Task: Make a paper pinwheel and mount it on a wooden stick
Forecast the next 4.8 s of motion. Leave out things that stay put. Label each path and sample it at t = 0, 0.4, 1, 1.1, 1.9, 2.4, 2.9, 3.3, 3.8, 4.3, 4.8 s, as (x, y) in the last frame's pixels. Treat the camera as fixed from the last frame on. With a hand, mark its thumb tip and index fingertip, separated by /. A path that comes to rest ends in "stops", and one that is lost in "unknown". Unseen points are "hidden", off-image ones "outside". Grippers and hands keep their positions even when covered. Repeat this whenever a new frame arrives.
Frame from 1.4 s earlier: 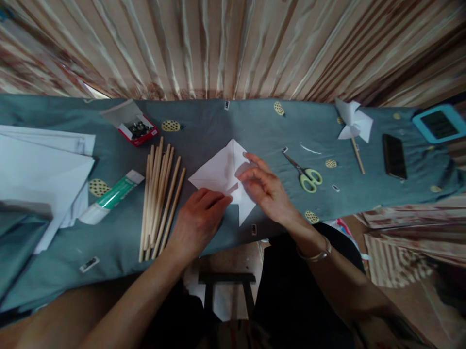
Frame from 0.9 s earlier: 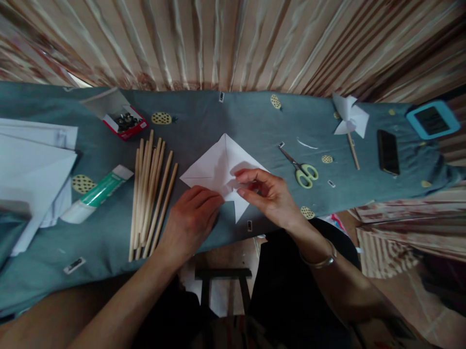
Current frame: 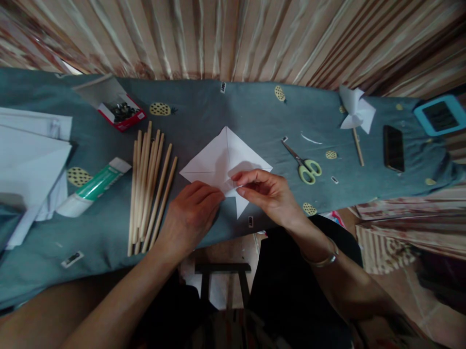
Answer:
right hand: (236, 191)/(238, 187) (236, 191)/(237, 189) (236, 191)/(242, 191) (237, 191)/(244, 190) (244, 186)/(232, 177) (245, 184)/(235, 178) (244, 188)/(229, 181) (243, 188)/(227, 175) (236, 189)/(224, 174) (238, 188)/(222, 176) (258, 168)/(246, 150)

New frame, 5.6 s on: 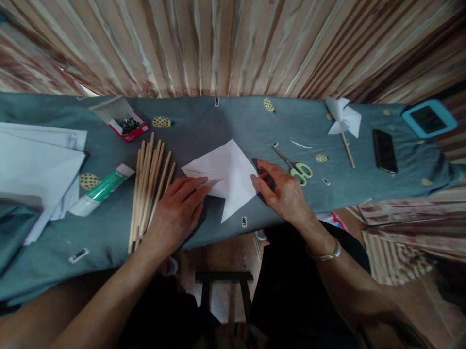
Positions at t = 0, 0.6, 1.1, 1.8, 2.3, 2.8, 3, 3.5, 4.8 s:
left hand: (203, 197)/(213, 189) (233, 216)/(234, 210) (208, 206)/(211, 201) (224, 203)/(225, 204) (226, 214)/(226, 214) (225, 215)/(232, 201) (225, 215)/(232, 207) (226, 213)/(230, 208) (225, 212)/(228, 208)
right hand: (255, 178)/(254, 162) (258, 183)/(252, 165) (256, 196)/(248, 178) (267, 185)/(261, 169) (245, 200)/(244, 171) (238, 196)/(236, 171) (237, 194)/(235, 170) (237, 193)/(232, 173) (234, 197)/(223, 173)

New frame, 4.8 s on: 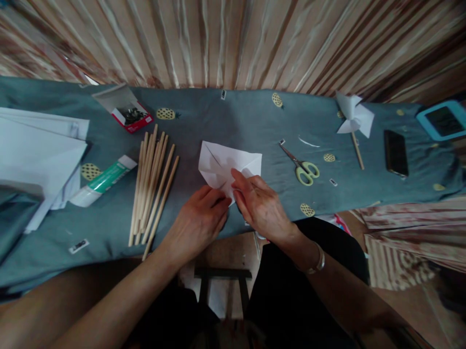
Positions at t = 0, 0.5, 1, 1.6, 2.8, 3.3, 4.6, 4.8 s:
white paper pinwheel sheet: (230, 173) (230, 173) (229, 172) (231, 174) (233, 178) (231, 177) (237, 184) (236, 183)
left hand: (228, 209)/(231, 204) (226, 209)/(230, 207) (230, 209)/(228, 210) (229, 209)/(229, 207) (213, 199)/(219, 197) (214, 201)/(219, 198) (209, 194)/(222, 181) (236, 218)/(237, 208)
right hand: (237, 194)/(227, 168) (236, 195)/(225, 166) (230, 197)/(220, 178) (259, 168)/(254, 143) (242, 186)/(231, 164) (234, 192)/(218, 173) (263, 183)/(265, 161) (263, 184)/(266, 162)

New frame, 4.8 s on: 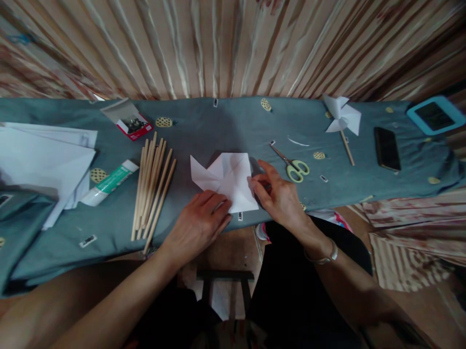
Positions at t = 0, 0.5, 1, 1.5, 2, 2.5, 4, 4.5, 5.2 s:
left hand: (228, 213)/(229, 205) (224, 214)/(226, 213) (224, 207)/(225, 208) (223, 204)/(225, 205) (224, 205)/(223, 208) (223, 209)/(225, 211) stops
right hand: (253, 182)/(256, 162) (257, 184)/(245, 177) (251, 192)/(245, 184) (250, 198)/(248, 189) (248, 195)/(251, 195) (246, 198)/(247, 193) (236, 195)/(230, 193) stops

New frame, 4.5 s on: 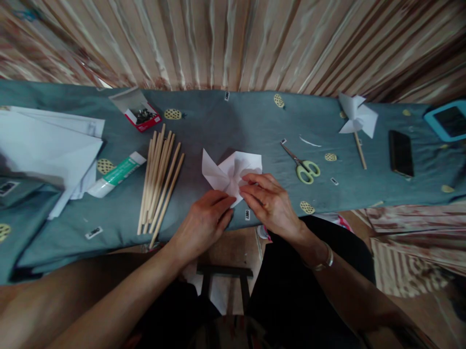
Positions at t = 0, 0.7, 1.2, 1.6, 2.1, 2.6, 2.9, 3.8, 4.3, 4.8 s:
left hand: (232, 208)/(237, 202) (231, 208)/(238, 202) (230, 208)/(237, 204) (232, 208)/(237, 202) (231, 212)/(234, 205) (214, 195)/(219, 191) (210, 188)/(214, 184) (228, 208)/(229, 190) (212, 197)/(221, 185) (221, 196)/(223, 192)
right hand: (244, 193)/(237, 190) (244, 193)/(236, 191) (246, 192)/(228, 182) (243, 191)/(228, 184) (237, 190)/(223, 186) (237, 192)/(222, 181) (234, 191)/(222, 174) (264, 170)/(252, 152) (265, 170)/(265, 151) (263, 179)/(259, 164)

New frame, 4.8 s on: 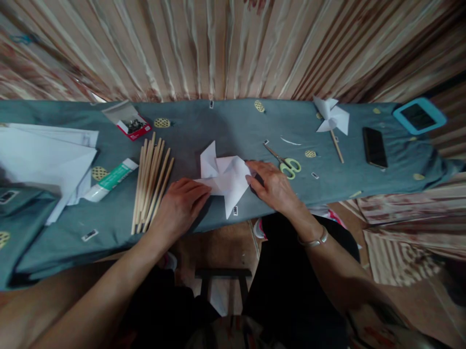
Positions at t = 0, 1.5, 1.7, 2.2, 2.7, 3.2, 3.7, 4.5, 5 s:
left hand: (208, 195)/(211, 192) (205, 189)/(210, 183) (205, 189)/(210, 183) (207, 189)/(212, 188) (215, 191)/(215, 185) (220, 192)/(221, 182) stops
right hand: (247, 177)/(244, 164) (233, 195)/(217, 184) (232, 194)/(217, 184) (231, 191)/(218, 181) (227, 186)/(218, 181) (232, 184)/(219, 179) (232, 183)/(220, 177) (257, 176)/(258, 175) (254, 177)/(256, 175)

